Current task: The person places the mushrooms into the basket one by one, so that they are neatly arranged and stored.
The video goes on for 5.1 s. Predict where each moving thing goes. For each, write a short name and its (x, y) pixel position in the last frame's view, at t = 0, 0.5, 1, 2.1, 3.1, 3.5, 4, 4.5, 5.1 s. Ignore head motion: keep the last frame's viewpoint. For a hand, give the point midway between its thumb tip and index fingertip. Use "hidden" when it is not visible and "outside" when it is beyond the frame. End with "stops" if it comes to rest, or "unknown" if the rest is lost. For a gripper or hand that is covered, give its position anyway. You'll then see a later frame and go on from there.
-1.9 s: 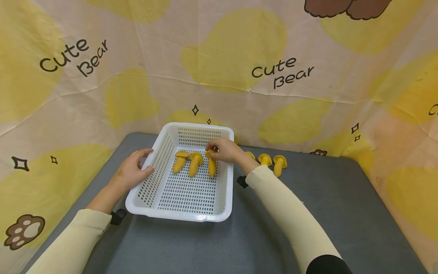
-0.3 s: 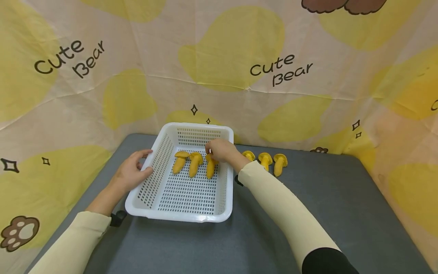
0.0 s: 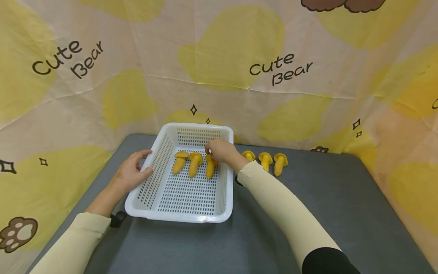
right hand: (206, 155) (205, 155) (204, 155) (216, 144) (238, 146) (239, 152) (238, 155) (239, 156) (238, 152)

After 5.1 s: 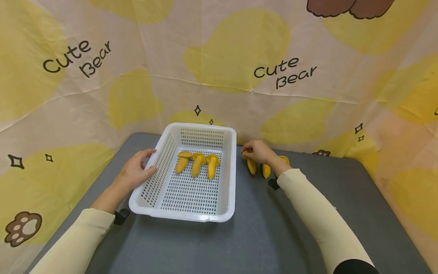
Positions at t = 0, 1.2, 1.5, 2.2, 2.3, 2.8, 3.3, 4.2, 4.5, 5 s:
yellow mushroom: (250, 162) (249, 154) (243, 152) (226, 152) (222, 152) (204, 155) (187, 160) (170, 172) (169, 175) (171, 180)
right hand: (240, 154) (241, 143) (234, 141) (218, 140) (215, 140) (197, 142) (180, 147) (164, 160) (164, 163) (165, 170)

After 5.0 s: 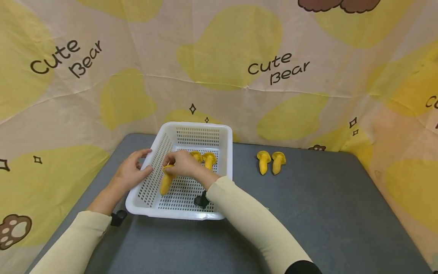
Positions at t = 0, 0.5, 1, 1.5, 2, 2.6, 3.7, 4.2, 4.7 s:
yellow mushroom: (167, 180) (170, 189) stops
right hand: (161, 170) (164, 179) (165, 180) (164, 178) (166, 169) (168, 151) (211, 140) (230, 140) (241, 145)

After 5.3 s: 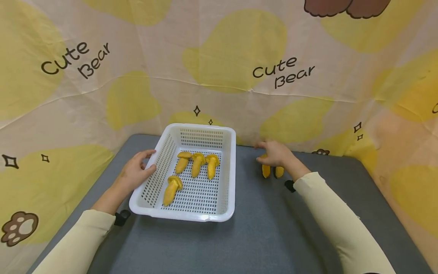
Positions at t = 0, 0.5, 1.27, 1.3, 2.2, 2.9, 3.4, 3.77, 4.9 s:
yellow mushroom: (266, 168) (266, 168) (266, 166) (266, 166) (266, 167) (268, 163) (268, 164) (267, 163) (247, 158)
right hand: (253, 155) (257, 156) (259, 158) (259, 157) (263, 155) (266, 153) (268, 153) (266, 152) (246, 145)

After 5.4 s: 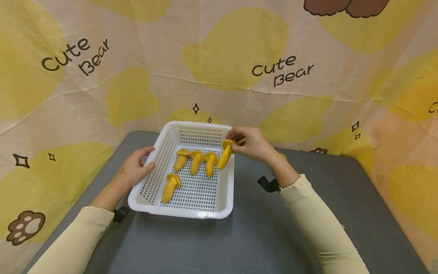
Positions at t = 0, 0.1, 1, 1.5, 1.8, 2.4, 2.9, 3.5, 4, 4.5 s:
yellow mushroom: (225, 154) (221, 156) (192, 172) (186, 174) (184, 177) (189, 186) (191, 190) stops
right hand: (226, 143) (222, 145) (190, 159) (184, 162) (183, 166) (185, 174) (186, 179) (187, 179) (179, 171) (181, 159)

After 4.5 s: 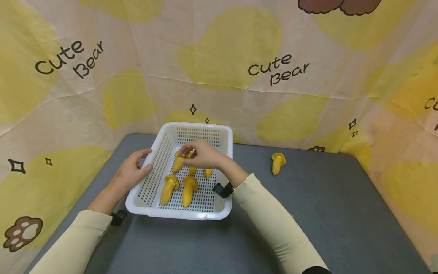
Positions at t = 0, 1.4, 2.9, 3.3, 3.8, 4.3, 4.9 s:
right hand: (178, 160) (224, 145) (267, 148) (274, 151) (277, 154) stops

